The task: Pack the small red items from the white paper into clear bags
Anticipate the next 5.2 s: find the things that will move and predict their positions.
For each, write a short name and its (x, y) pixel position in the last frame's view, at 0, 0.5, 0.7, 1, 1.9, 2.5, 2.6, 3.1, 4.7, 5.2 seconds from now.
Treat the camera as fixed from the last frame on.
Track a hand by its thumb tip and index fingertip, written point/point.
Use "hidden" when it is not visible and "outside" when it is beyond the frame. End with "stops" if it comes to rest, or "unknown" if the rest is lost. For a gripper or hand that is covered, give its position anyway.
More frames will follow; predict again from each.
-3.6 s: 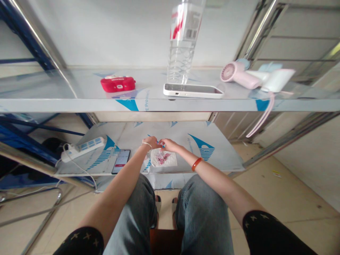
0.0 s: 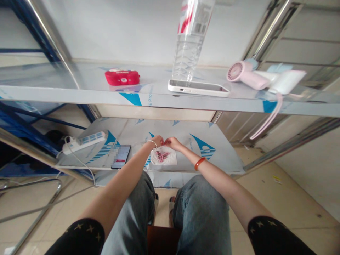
right hand: (163, 145)/(163, 146) (164, 144)/(163, 144) (165, 143)/(163, 144) (166, 144)/(165, 144) (166, 138)/(164, 137) (165, 137)/(164, 136) (165, 137)/(164, 136) (165, 138)/(164, 138) (165, 135)/(163, 138) (168, 133)/(167, 136)

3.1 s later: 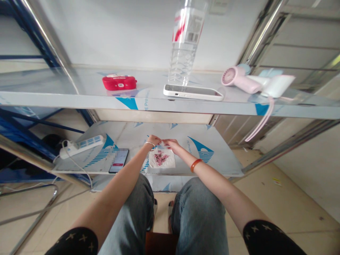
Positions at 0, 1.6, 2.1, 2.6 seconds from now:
small clear plastic bag: (161, 144) (163, 144) (166, 143) (171, 143)
right hand: (163, 141)/(162, 141) (163, 138)/(161, 141) (166, 136)/(166, 139) (171, 135)/(172, 139)

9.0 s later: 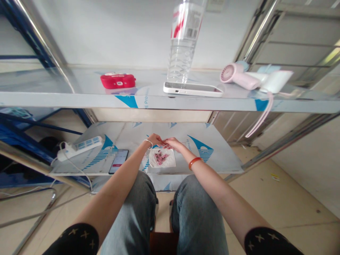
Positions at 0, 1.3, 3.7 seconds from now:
right hand: (163, 142)/(161, 144) (166, 142)/(167, 144) (172, 156)/(171, 156)

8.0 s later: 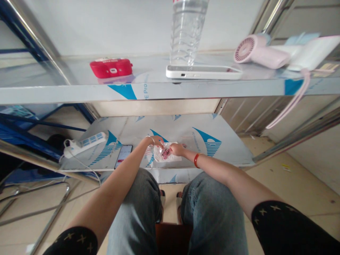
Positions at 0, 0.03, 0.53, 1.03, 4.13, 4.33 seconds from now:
right hand: (170, 150)/(170, 151) (170, 149)/(170, 150) (165, 138)/(164, 138) (171, 155)/(171, 156) (166, 145)/(165, 145) (167, 154)/(169, 154)

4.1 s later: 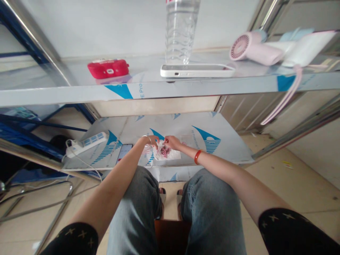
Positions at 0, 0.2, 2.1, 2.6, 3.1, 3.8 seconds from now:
right hand: (165, 144)/(164, 144) (167, 153)/(169, 153) (164, 147)/(165, 146) (157, 142)/(157, 140) (168, 148)/(167, 148) (166, 152)/(167, 152)

